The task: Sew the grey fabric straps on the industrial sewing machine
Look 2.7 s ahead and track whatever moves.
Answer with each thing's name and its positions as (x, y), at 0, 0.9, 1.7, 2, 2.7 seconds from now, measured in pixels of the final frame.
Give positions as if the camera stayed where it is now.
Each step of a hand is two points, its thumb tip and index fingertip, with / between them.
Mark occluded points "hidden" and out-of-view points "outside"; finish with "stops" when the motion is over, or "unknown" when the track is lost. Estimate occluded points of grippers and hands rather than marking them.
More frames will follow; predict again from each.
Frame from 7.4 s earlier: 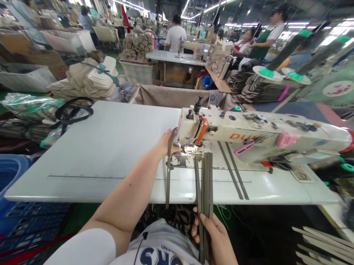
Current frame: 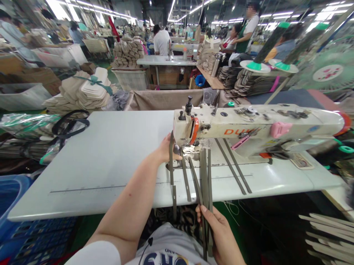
grey fabric strap: (185, 177) hidden (170, 166) stops
grey fabric strap: (197, 190) (195, 195) (195, 194) (192, 195) (190, 194)
right hand: (200, 203)/(197, 209) (199, 213)/(199, 216) (198, 210)/(198, 211) (194, 207)/(196, 204) (191, 199)/(194, 199)

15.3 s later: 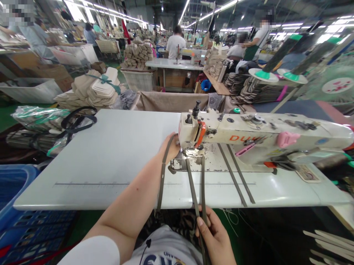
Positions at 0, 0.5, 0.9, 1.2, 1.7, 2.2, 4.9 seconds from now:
bundle of grey fabric straps: (204, 202) (201, 200) (200, 200) (201, 200) (202, 201) (202, 203) (191, 201)
grey fabric strap: (163, 166) (164, 167) (164, 169) (165, 169) (168, 167) (175, 170) hidden
grey fabric strap: (195, 200) (191, 200) (191, 199) (191, 199) (189, 193) (186, 171) hidden
left hand: (180, 143)/(183, 138) (182, 145)/(185, 141) (180, 144)/(185, 140) (180, 143)/(184, 140) (182, 162)/(183, 140) (183, 164)/(183, 141) unknown
right hand: (199, 214)/(197, 208) (192, 204)/(192, 200) (192, 200)/(193, 200) (191, 199)/(193, 199) (192, 204)/(194, 203) (202, 207)/(196, 215) (191, 202)/(190, 192)

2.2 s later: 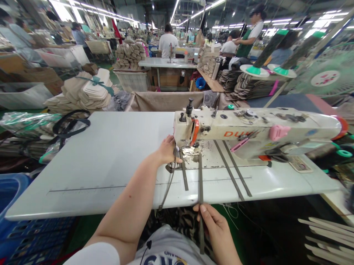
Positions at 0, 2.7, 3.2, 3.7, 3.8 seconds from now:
bundle of grey fabric straps: (201, 200) (190, 199) (189, 197) (189, 195) (187, 188)
grey fabric strap: (184, 169) hidden hidden (162, 167) (165, 169)
right hand: (201, 204)/(195, 212) (190, 200)/(189, 190) (189, 198)/(188, 190) (190, 198)/(189, 189) (196, 196)/(192, 192)

